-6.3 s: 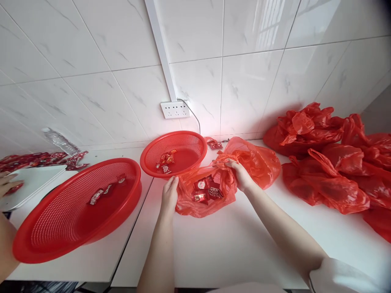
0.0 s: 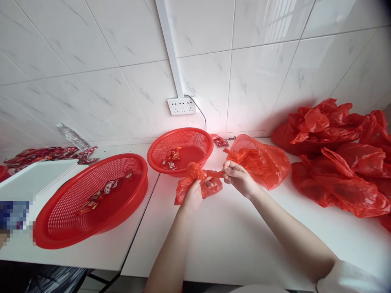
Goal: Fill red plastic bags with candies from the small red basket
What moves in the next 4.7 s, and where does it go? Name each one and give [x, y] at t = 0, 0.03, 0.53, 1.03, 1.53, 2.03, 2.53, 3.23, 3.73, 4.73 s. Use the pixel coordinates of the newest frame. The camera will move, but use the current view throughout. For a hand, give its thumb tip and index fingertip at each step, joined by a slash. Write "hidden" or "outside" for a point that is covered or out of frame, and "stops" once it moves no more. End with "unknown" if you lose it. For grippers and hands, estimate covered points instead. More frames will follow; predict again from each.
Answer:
red plastic bag: [200, 184] [200, 183] [211, 199] [211, 202] [209, 196] [213, 197] [210, 194] [199, 183] [212, 193] outside
left hand: [204, 176]/[206, 177] [203, 176]/[205, 176] [207, 187]/[206, 195] unknown
right hand: [225, 170]/[227, 170] [225, 168]/[227, 171] [221, 192]/[208, 181] [215, 201]/[214, 194] [217, 194]/[220, 191] [218, 193]/[218, 191] [213, 175]/[214, 183] [229, 162]/[232, 174] [218, 197]/[218, 192] [390, 164]/outside

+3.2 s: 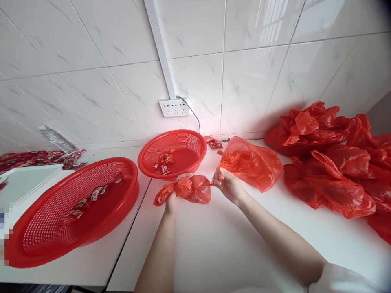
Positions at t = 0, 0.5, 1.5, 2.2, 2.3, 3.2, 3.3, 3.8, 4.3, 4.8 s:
red plastic bag: [191, 190] [205, 199] outside hidden hidden hidden hidden hidden hidden hidden
red plastic bag: hidden hidden hidden [241, 160] [239, 161] [206, 180] [211, 174] [205, 173] [219, 168] [219, 182]
left hand: [182, 184]/[190, 177] [200, 183]/[200, 186] [207, 186]/[204, 189] [206, 188]/[204, 191] [206, 188]/[204, 191] [210, 191]/[210, 185] [198, 179]/[202, 175] [186, 176]/[199, 179] [202, 183]/[212, 192] [205, 189]/[203, 194]
right hand: [221, 167]/[225, 179] [211, 203]/[212, 198] [375, 165]/[389, 158] [237, 165]/[236, 156] [236, 165]/[237, 157] [222, 180]/[237, 187] [230, 174]/[243, 184] [226, 179]/[224, 186] [220, 174]/[212, 165] [232, 178]/[232, 180]

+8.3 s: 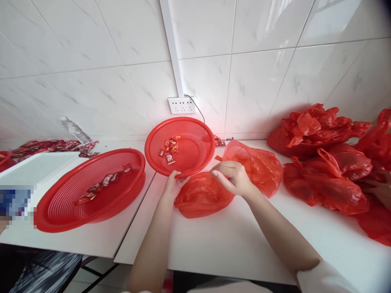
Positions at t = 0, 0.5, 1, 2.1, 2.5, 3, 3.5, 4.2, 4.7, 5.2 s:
red perforated plastic basket: [180, 147] [188, 134] [210, 138] [199, 137] [196, 137] [185, 135] [208, 137] [189, 134] [207, 138] [203, 136]
red and gold candy packet: hidden [202, 158] hidden [217, 156] [216, 159] [208, 189] stops
dark red and white candy packet: hidden [202, 165] [202, 165] [202, 165] [202, 165] [202, 165] [207, 170] [211, 167] [223, 194] [223, 194]
left hand: [181, 171]/[182, 169] [191, 176]/[195, 171] [200, 182]/[206, 176] [195, 178]/[198, 173] [193, 177]/[198, 173] [189, 175]/[192, 169] [198, 180]/[201, 173] [189, 176]/[192, 171] [198, 180]/[200, 173] [198, 179]/[201, 174]
right hand: [214, 173]/[212, 180] [211, 173]/[212, 177] [210, 177]/[208, 162] [218, 158]/[218, 154] [220, 154]/[217, 155] [213, 175]/[212, 175] [207, 177]/[201, 169] [214, 162]/[210, 160] [213, 174]/[209, 170] [209, 172]/[205, 168]

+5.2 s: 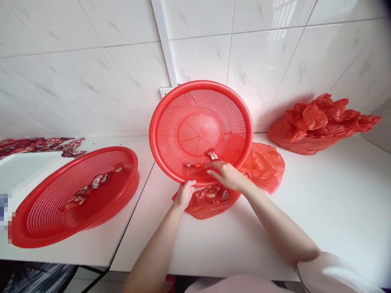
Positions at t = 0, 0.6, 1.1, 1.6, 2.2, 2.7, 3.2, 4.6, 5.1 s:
red perforated plastic basket: [201, 133] [200, 134] [200, 132] [213, 136] [209, 134] [185, 134] [198, 111] hidden [54, 231]
red candy packet with pale label: [211, 155] [211, 155] [211, 155] [217, 161] hidden hidden hidden hidden hidden
left hand: [197, 180]/[200, 174] [196, 180]/[200, 172] [195, 180]/[199, 171] [201, 182]/[205, 174] [198, 181]/[202, 173] [187, 174]/[191, 170] [172, 173]/[158, 164] unknown
right hand: [209, 172]/[204, 167] [209, 172]/[205, 167] [210, 173]/[204, 171] [210, 176]/[204, 169] [212, 177]/[206, 173] [213, 179]/[204, 170] [229, 158]/[232, 150] unknown

